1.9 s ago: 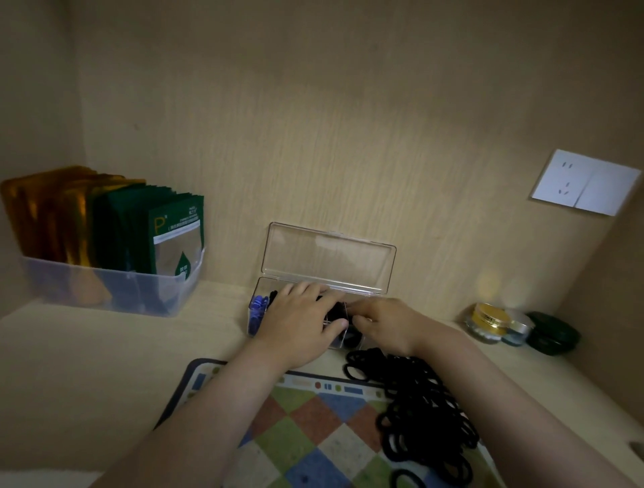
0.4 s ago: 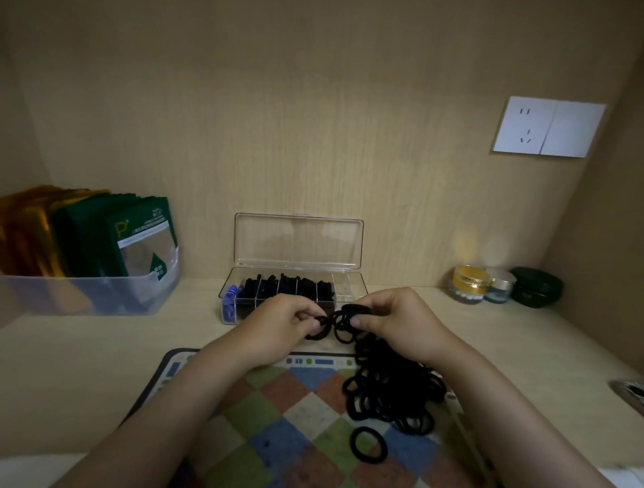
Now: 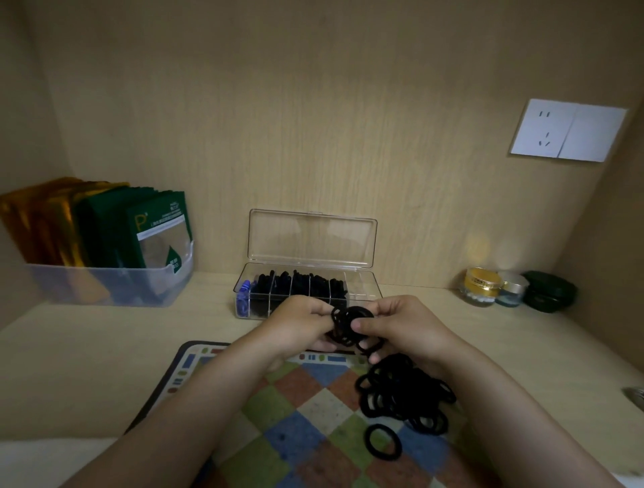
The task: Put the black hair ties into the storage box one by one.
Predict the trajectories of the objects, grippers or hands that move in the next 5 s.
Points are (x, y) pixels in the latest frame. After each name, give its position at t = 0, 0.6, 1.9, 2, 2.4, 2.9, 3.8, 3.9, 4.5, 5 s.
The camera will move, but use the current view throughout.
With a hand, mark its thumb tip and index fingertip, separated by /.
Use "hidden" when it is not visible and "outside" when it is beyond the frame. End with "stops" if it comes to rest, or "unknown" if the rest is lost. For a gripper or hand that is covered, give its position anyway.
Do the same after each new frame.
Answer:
bunch of black hair ties: (349, 326) (332, 326) (354, 331) (354, 330) (351, 328) (342, 329) (355, 318) (354, 317) (354, 323) (356, 318)
left hand: (342, 321)/(347, 324) (335, 325)/(340, 318) (355, 322)/(365, 320) (354, 319)/(365, 318) (353, 327)/(356, 319) (344, 328)/(343, 315) (348, 318)/(360, 311) (343, 308)/(356, 311) (350, 320)/(350, 310) (350, 318)/(347, 302)
right hand: (351, 329)/(351, 330) (361, 316)/(360, 322) (349, 313)/(350, 295) (349, 311)/(350, 295) (357, 307)/(357, 304) (377, 350)/(368, 332) (357, 311)/(358, 320) (356, 311)/(360, 319) (354, 316)/(367, 337) (352, 323)/(366, 335)

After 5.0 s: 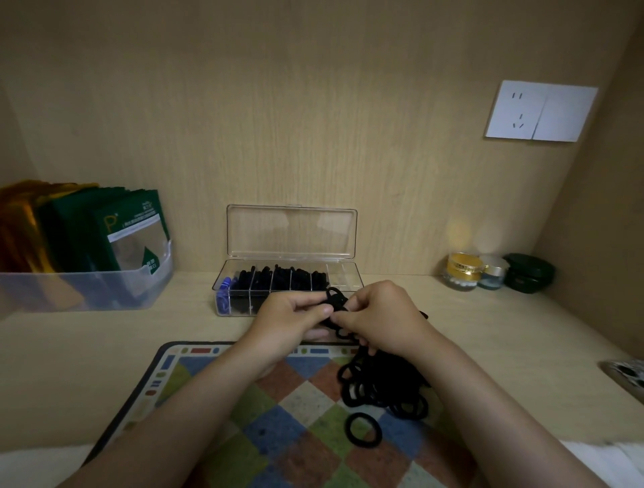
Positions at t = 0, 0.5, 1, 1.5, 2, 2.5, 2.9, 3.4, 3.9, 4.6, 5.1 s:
bunch of black hair ties: (336, 309) (340, 302) (342, 268) (328, 279) (338, 286) (337, 292) stops
bunch of black hair ties: hidden hidden hidden hidden hidden hidden hidden (378, 330) (361, 319) (337, 319) (352, 313)
left hand: (330, 309)/(328, 293) (329, 296)/(332, 283) (306, 287)/(311, 263) (307, 296)/(308, 262) (307, 297)/(308, 263) (308, 296)/(311, 264) (348, 327)/(356, 316) (344, 323)/(348, 328) (344, 307)/(356, 311) (336, 312)/(340, 304) (343, 305)/(355, 304)
right hand: (332, 314)/(347, 325) (334, 298)/(330, 302) (334, 260)/(343, 270) (335, 278)/(340, 278) (345, 279)/(335, 284) (341, 281)/(336, 286) (377, 306)/(359, 308) (384, 332)/(366, 323) (356, 316)/(356, 324) (368, 305)/(356, 318) (356, 302)/(341, 300)

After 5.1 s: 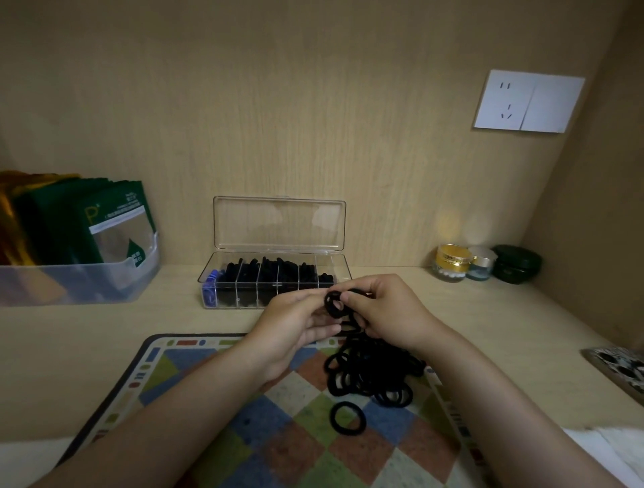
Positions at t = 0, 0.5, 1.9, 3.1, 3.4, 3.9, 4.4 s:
bunch of black hair ties: (339, 304) (340, 303) (311, 305) (334, 307) (331, 311) (323, 312) (324, 312)
left hand: (330, 295)/(343, 295) (334, 302)/(344, 291) (312, 302)/(313, 285) (327, 291)/(341, 290) (329, 305)/(336, 291) (319, 306)/(325, 294) (320, 307)/(325, 293)
right hand: (343, 292)/(328, 291) (340, 283)/(320, 272) (344, 304)/(351, 314) (338, 302)/(344, 291) (331, 307)/(337, 290) (368, 345)/(342, 327) (361, 343)/(351, 338)

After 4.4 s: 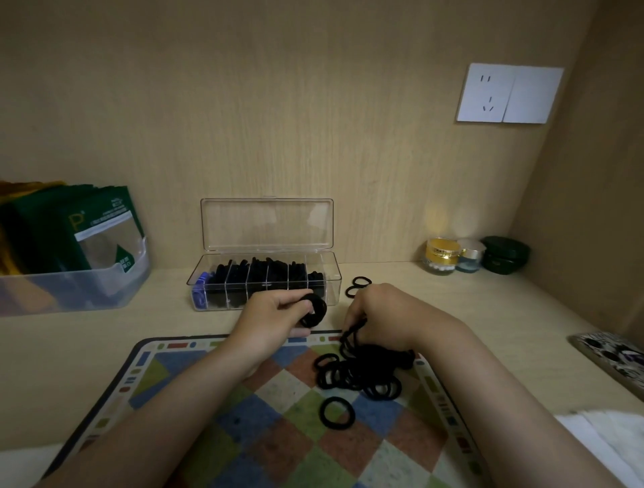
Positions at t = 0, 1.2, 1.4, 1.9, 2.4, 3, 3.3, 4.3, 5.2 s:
bunch of black hair ties: (313, 310) (309, 301) (313, 305) (328, 309) (311, 304) (323, 296) (322, 297) (313, 259) (310, 270)
left hand: (309, 305)/(314, 291) (308, 297)/(312, 286) (312, 298)/(316, 286) (325, 305)/(332, 294) (308, 296)/(314, 287) (321, 296)/(330, 283) (323, 304)/(326, 276) (281, 284)/(278, 249) (282, 288)/(280, 251)
right hand: (351, 339)/(340, 335) (336, 298)/(329, 295) (324, 297)/(321, 289) (320, 309)/(324, 287) (335, 278)/(331, 279) (322, 284)/(326, 270) (323, 292)/(322, 301) (306, 256)/(319, 259) (310, 265)/(321, 278)

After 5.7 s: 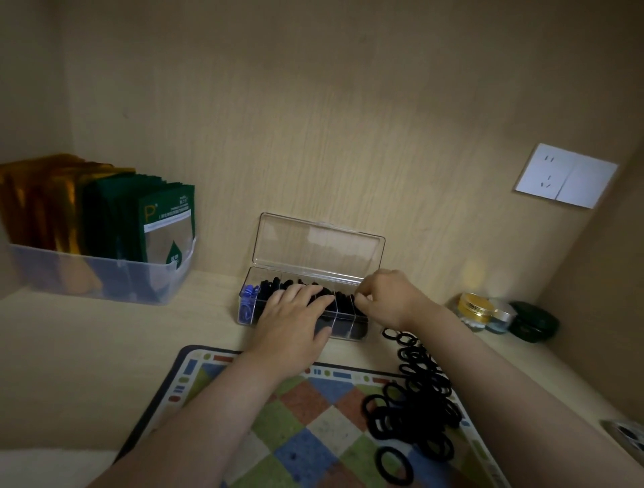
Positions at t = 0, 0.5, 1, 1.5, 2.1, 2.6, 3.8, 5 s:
bunch of black hair ties: hidden hidden hidden (419, 358) (424, 360) (425, 343) (393, 341) (406, 346)
left hand: (335, 319)/(337, 282) (376, 337)/(387, 325) (410, 356)/(422, 345) (410, 364)/(412, 361) (406, 355)/(409, 360) (397, 351)/(399, 346) (392, 337)/(392, 324) (412, 343)/(402, 329)
right hand: (359, 295)/(370, 313) (408, 330)/(388, 318) (434, 355)/(408, 356) (446, 357)/(421, 342) (424, 359)/(419, 356) (427, 336)/(417, 337) (424, 339)/(414, 334) (409, 339)/(410, 341)

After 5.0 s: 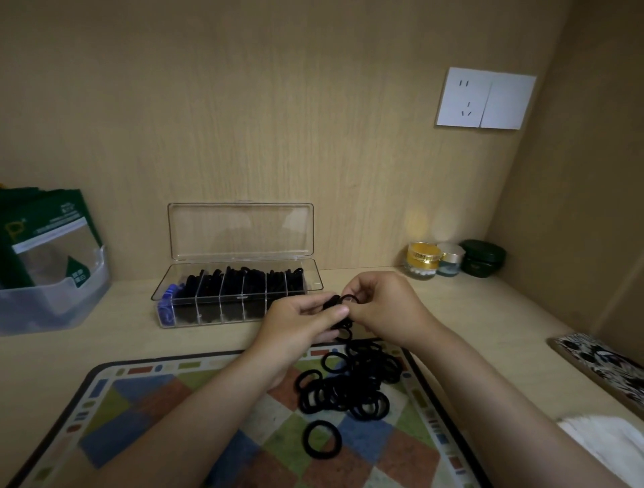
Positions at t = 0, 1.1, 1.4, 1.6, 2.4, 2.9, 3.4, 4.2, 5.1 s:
bunch of black hair ties: (338, 312) (327, 308) (327, 310) (324, 310) (333, 314) (339, 312) (332, 313) stops
black hair tie: hidden (383, 314) (377, 319) (359, 296) (340, 303) (331, 304) hidden hidden hidden
black hair tie: hidden (386, 326) (386, 326) (386, 326) (386, 326) (386, 326) (386, 326) (330, 301) hidden
left hand: (343, 308)/(336, 295) (323, 310)/(327, 293) (324, 310)/(327, 293) (322, 309)/(325, 294) (331, 313)/(333, 298) (334, 310)/(341, 300) (329, 314)/(332, 304) (328, 306)/(336, 303) (321, 308)/(330, 297)
right hand: (343, 304)/(342, 306) (382, 311)/(376, 295) (378, 320)/(376, 321) (360, 289)/(358, 300) (338, 300)/(340, 305) (334, 303)/(340, 305) (381, 301)/(367, 297) (338, 304)/(338, 303) (347, 299)/(344, 305)

